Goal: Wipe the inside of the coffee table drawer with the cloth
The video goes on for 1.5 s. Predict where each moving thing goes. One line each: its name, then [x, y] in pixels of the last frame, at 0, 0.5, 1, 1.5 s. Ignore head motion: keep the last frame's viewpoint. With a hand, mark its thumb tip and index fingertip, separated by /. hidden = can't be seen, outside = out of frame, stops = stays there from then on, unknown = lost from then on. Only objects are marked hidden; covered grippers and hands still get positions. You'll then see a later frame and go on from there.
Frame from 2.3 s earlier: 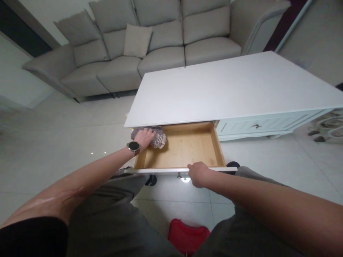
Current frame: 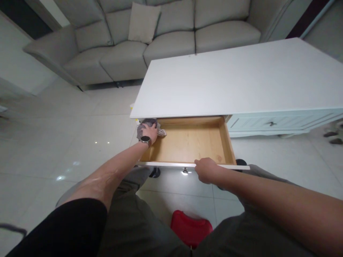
purple patterned cloth: [150, 129] [147, 134] [146, 146] [150, 132]
left hand: [158, 133]/[158, 130] [157, 141]/[155, 139] [157, 145]/[154, 144] [153, 141]/[158, 132]

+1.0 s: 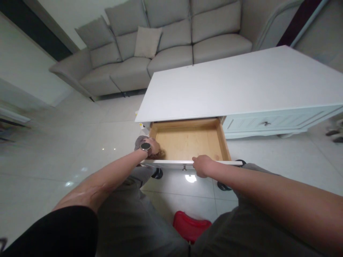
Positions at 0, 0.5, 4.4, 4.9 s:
purple patterned cloth: [148, 146] [152, 134] [158, 134] [164, 140]
left hand: [159, 146]/[156, 145] [155, 142]/[159, 134] [161, 132]/[162, 132] [157, 131]/[162, 133]

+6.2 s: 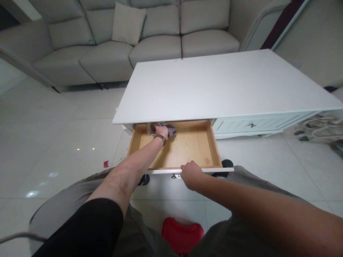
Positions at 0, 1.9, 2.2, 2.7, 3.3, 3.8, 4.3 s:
purple patterned cloth: [163, 131] hidden [205, 134] [196, 138] [209, 152] [207, 154] [195, 146]
right hand: [187, 179]/[185, 179] [185, 174]/[181, 172] [186, 177]/[185, 178] stops

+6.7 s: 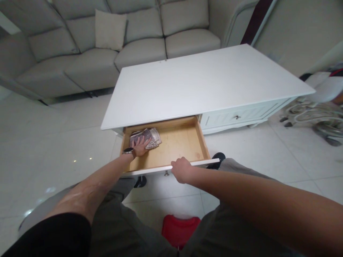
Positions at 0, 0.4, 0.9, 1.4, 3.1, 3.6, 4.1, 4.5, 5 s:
purple patterned cloth: [146, 139] [179, 135] [178, 141] [174, 142] [121, 139] [132, 137] [140, 131] [165, 126] [178, 124]
left hand: [148, 149]/[150, 139] [186, 144]/[187, 135] [181, 152]/[184, 143] [144, 185]/[151, 171] [151, 177]/[157, 167] [154, 180]/[158, 168] unknown

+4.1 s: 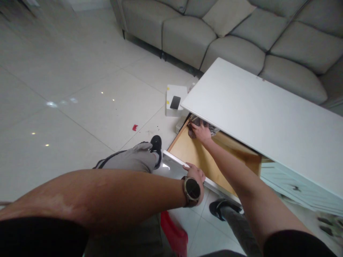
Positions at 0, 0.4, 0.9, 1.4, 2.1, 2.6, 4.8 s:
purple patterned cloth: [200, 128] [223, 141] [237, 149] [201, 127] [251, 162] [248, 162] [213, 148]
right hand: [195, 131]/[189, 128] [220, 146]/[213, 143] [233, 153]/[225, 149] [197, 130]/[192, 133] [240, 167]/[242, 164] [245, 168]/[242, 163] [207, 158]/[208, 146]

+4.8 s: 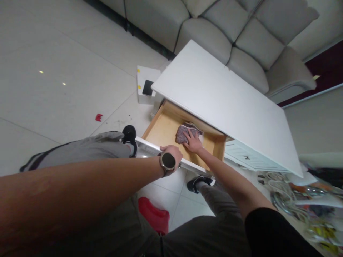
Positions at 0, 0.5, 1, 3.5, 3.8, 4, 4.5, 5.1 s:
purple patterned cloth: [188, 133] [181, 127] [203, 155] [175, 115] [201, 128] [214, 137] [202, 139] [199, 143]
right hand: [183, 143]/[184, 132] [178, 135]/[179, 126] [201, 163]/[200, 153] [169, 117]/[165, 116] [197, 135]/[192, 131] [211, 142]/[206, 139] [196, 148]/[199, 138] [191, 153]/[191, 140]

